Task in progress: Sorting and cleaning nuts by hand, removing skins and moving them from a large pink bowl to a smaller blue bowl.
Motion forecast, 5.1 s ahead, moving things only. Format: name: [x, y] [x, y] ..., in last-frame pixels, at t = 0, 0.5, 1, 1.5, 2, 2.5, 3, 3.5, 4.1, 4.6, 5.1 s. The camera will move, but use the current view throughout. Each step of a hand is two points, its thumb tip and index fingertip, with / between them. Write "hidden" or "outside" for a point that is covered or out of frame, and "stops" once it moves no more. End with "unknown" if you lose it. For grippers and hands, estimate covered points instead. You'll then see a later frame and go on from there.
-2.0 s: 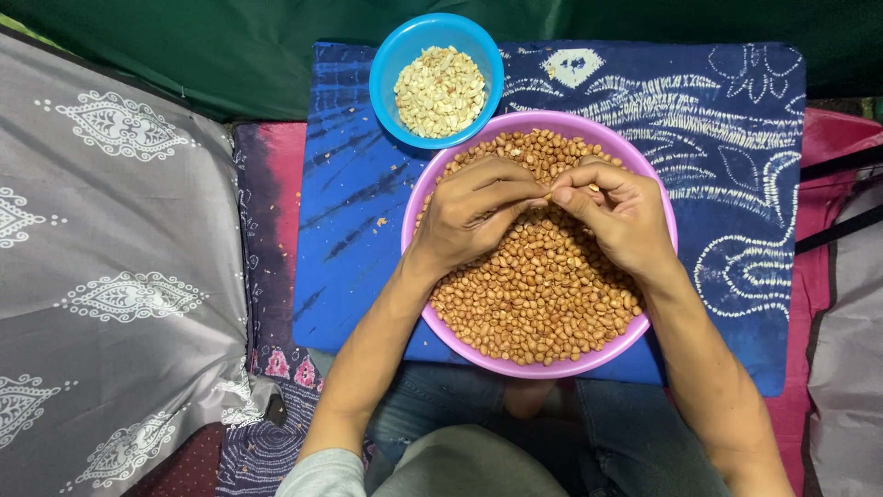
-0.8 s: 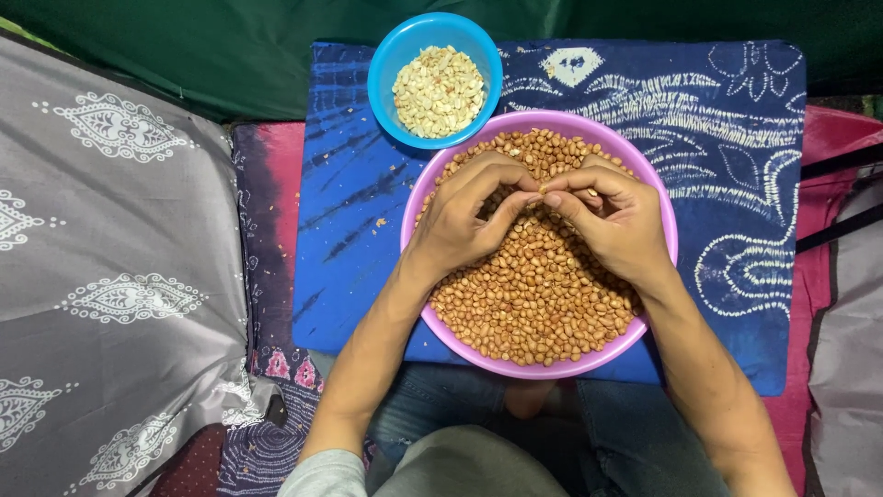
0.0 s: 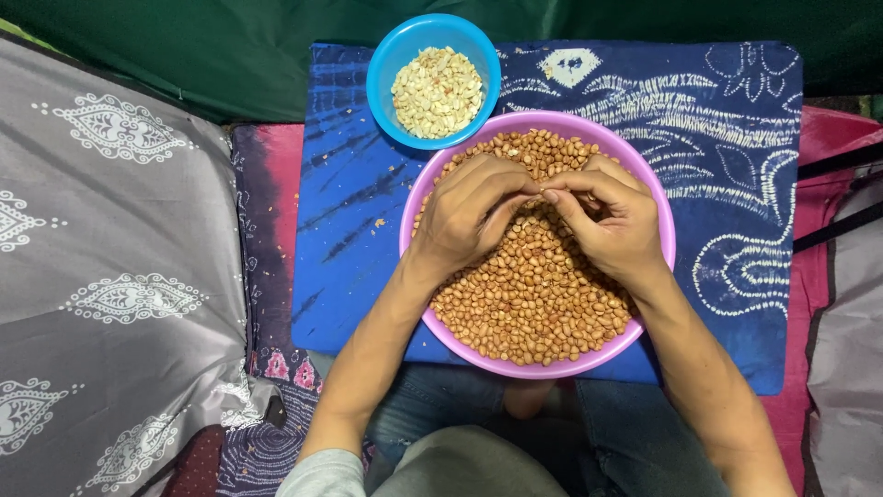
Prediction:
left hand: [532, 194]/[536, 187] [527, 193]/[533, 188] [533, 194]/[535, 176] [533, 206]/[547, 193] [539, 201]/[540, 188] [535, 198]/[536, 187] [533, 208]/[534, 192] [533, 207]/[540, 192] [534, 204]/[544, 195] [520, 190]/[529, 182] [488, 161]/[506, 126]
right hand: [546, 193]/[546, 186] [546, 193]/[545, 188] [549, 196]/[542, 193] [552, 199]/[548, 202] [557, 195]/[554, 200] [549, 204]/[546, 201] [555, 201]/[552, 210] [544, 201]/[546, 207] [546, 197]/[539, 197] [549, 207]/[547, 198] [548, 205]/[521, 178]

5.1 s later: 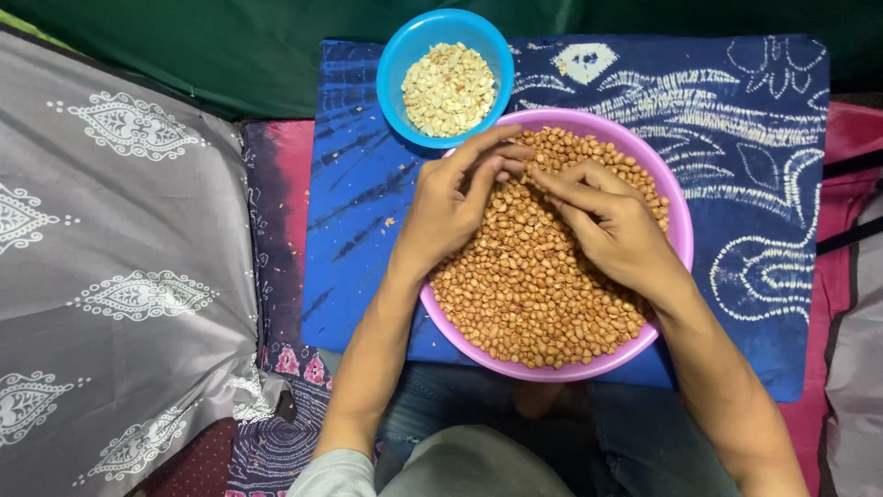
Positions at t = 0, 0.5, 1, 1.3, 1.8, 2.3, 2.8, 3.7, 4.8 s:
peanut: hidden hidden [514, 161] [496, 172] [490, 169] [489, 166] [486, 156] [483, 152] [486, 148]
left hand: [498, 159]/[518, 123] [509, 169]/[531, 139] [507, 176]/[503, 137] [502, 184]/[469, 110] [477, 157]/[467, 122] [484, 159]/[485, 135] [475, 156]/[483, 135] [478, 155]/[470, 123] [475, 151]/[477, 149]
right hand: [559, 204]/[532, 176] [534, 190]/[525, 181] [523, 160]/[511, 146] [499, 168]/[495, 155] [490, 176]/[494, 155] [486, 177]/[492, 156] [489, 159]/[488, 154] [495, 155]/[493, 140] [492, 150]/[500, 131]

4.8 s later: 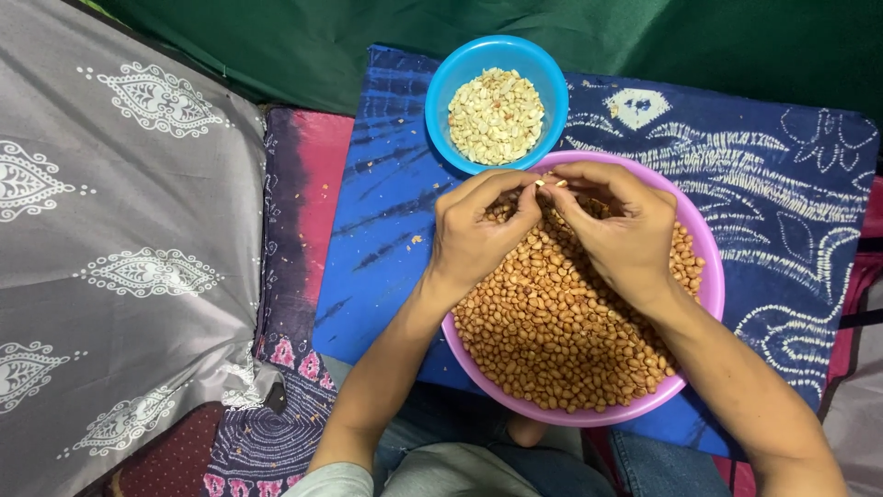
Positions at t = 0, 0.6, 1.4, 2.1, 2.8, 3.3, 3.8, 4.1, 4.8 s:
peanut: [541, 182] [542, 186] [544, 192] [544, 172] [596, 231] [596, 215] [589, 223] [596, 226] [587, 234]
left hand: [530, 184]/[535, 182] [536, 188]/[538, 181] [538, 194]/[541, 189] [539, 181]/[540, 172] [587, 233]/[594, 226] [583, 219]/[588, 211] [582, 224]/[585, 216] [585, 231]/[587, 223] [575, 245]/[569, 235]
right hand: [545, 184]/[558, 168] [549, 184]/[559, 163] [550, 195]/[555, 173] [538, 174]/[542, 161] [606, 227]/[605, 235] [612, 203]/[600, 203] [597, 225]/[596, 223] [608, 219]/[601, 225] [616, 238]/[601, 233]

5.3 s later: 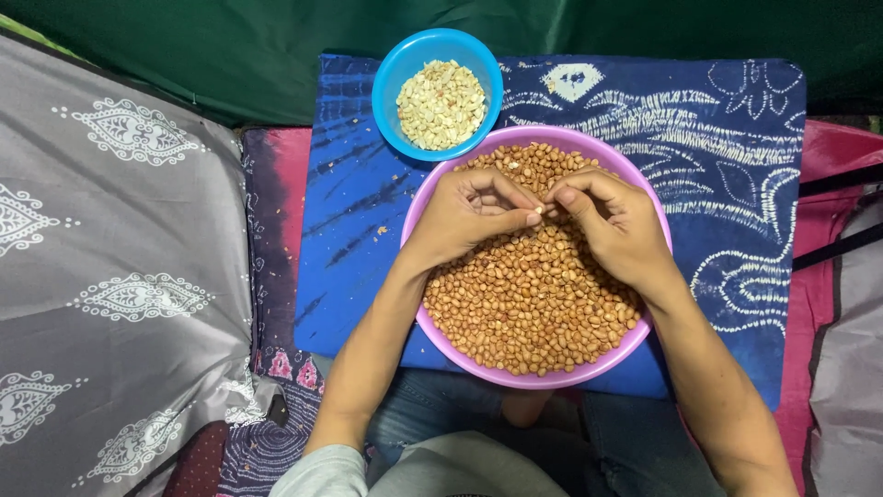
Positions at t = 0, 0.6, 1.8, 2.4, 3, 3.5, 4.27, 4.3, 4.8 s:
left hand: [529, 223]/[528, 209] [520, 199]/[521, 183] [503, 210]/[512, 192] [487, 206]/[499, 177] [411, 137]/[430, 113] [451, 202]/[474, 168] [446, 239]/[434, 185] [448, 238]/[436, 184] [507, 183]/[502, 130]
right hand: [560, 195]/[550, 204] [574, 202]/[549, 184] [548, 233]/[523, 227] [502, 215]/[504, 201] [480, 118]/[456, 109] [534, 195]/[498, 166] [545, 241]/[520, 198] [545, 236]/[522, 193] [536, 230]/[523, 210]

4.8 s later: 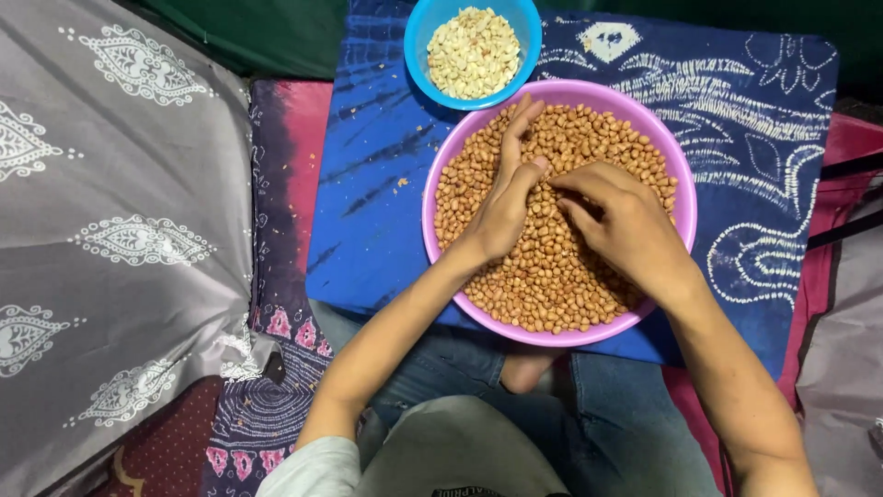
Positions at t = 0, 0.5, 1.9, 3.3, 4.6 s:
left hand: [543, 155]/[541, 99] [528, 220]/[560, 160] [540, 184]/[552, 155] [550, 167]/[562, 153] [548, 200]/[556, 170]
right hand: [566, 207]/[555, 186] [589, 189]/[567, 162] [574, 193]/[561, 158] [592, 171]/[579, 147] [583, 194]/[570, 162]

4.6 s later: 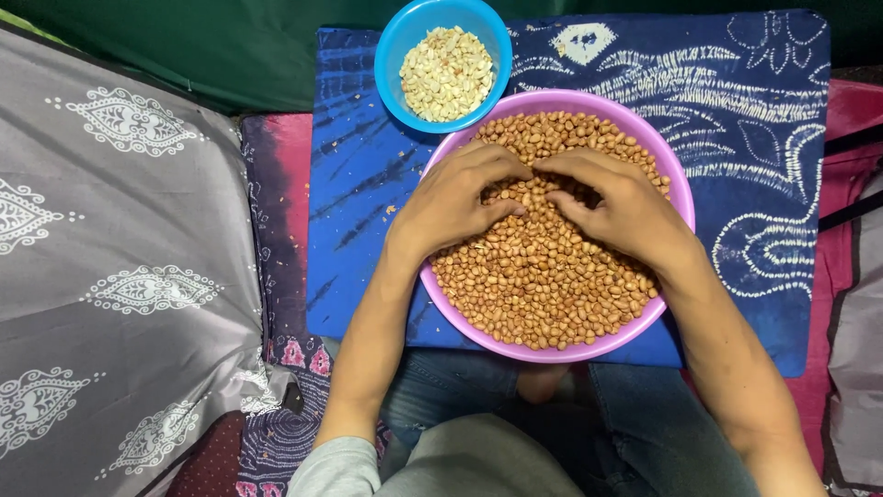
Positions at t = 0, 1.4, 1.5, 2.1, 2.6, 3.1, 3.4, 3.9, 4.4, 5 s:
left hand: [523, 208]/[528, 177] [525, 204]/[532, 189] [528, 204]/[535, 188] [529, 196]/[536, 189] [535, 194]/[543, 185] [538, 205]/[544, 189] [542, 197]/[546, 188] [527, 189]/[536, 182] [510, 180]/[524, 167] [533, 206]/[541, 191]
right hand: [559, 198]/[543, 167] [547, 205]/[538, 157] [549, 202]/[539, 153] [550, 203]/[544, 163] [549, 193]/[553, 161] [547, 195]/[546, 184] [556, 194]/[548, 192] [594, 152]/[585, 142] [572, 208]/[538, 174] [558, 211]/[542, 172]

